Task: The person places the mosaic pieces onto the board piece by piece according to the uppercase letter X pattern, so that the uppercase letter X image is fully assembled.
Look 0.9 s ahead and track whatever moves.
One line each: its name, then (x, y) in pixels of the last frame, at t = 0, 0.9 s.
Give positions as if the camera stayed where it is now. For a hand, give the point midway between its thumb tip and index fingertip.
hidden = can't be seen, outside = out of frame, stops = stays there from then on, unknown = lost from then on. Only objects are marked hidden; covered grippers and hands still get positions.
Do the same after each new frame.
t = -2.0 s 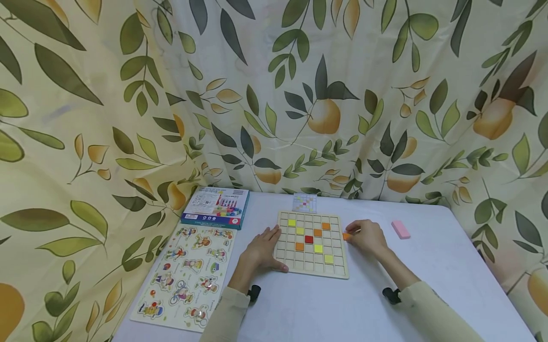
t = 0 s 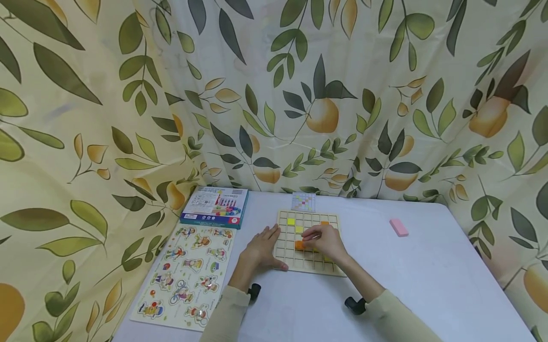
orange square mosaic tile: (300, 244) (289, 252)
right hand: (312, 239) (301, 247)

